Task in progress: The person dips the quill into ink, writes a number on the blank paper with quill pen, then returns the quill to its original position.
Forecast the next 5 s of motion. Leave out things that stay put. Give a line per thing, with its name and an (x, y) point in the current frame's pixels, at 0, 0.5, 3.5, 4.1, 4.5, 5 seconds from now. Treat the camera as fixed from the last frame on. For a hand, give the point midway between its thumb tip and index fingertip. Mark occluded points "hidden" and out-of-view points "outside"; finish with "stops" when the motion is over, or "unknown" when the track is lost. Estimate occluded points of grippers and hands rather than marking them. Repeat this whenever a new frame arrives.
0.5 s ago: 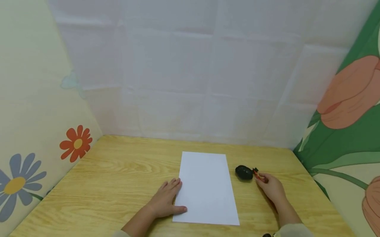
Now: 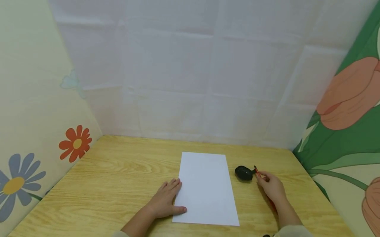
red feather quill pen: (261, 178) (263, 191) (276, 175) (274, 173) (270, 173) (270, 173)
right hand: (252, 175) (251, 171) (245, 167) (244, 170) (243, 173) (242, 172)

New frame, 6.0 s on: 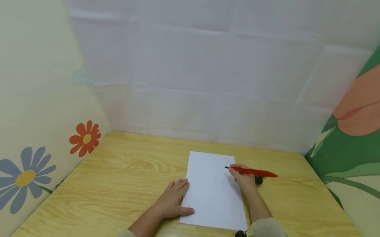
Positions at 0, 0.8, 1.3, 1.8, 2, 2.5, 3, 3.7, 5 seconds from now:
red feather quill pen: (251, 172) (243, 164) (241, 160) (239, 158) (238, 158) (237, 157) (237, 157) (236, 157) (234, 158)
right hand: (224, 167) (218, 163) (218, 159) (218, 159) (217, 159) (217, 159) (218, 159) (216, 159) (214, 160)

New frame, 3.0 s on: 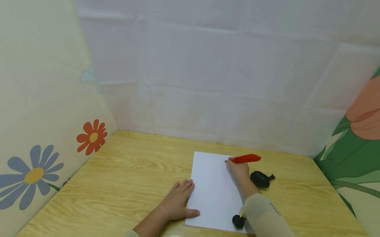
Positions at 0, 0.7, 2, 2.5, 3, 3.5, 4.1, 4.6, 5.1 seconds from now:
right hand: (223, 161) (221, 160) (219, 161) (218, 161) (217, 161) (216, 162) stops

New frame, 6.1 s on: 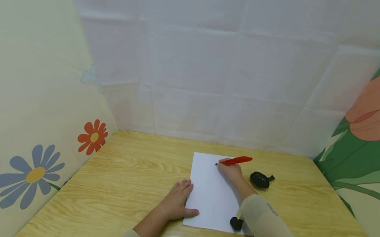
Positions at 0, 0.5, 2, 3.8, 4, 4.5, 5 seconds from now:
right hand: (212, 163) (212, 163) (210, 165) (207, 168) stops

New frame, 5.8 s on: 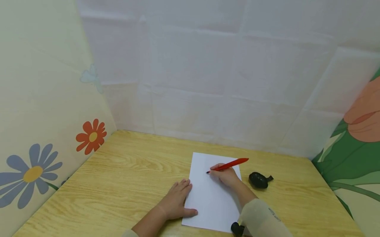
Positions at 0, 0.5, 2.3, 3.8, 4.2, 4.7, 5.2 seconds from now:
red feather quill pen: (228, 165) (228, 166) (228, 169) (229, 172) stops
right hand: (204, 171) (203, 171) (203, 176) (204, 180) (204, 180) stops

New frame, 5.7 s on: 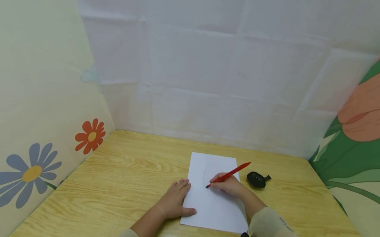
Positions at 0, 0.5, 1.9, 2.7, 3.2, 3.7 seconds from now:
red feather quill pen: (229, 174) (229, 176) (231, 178) (234, 179) stops
right hand: (204, 184) (204, 186) (206, 189) (208, 191) (210, 192) (211, 192)

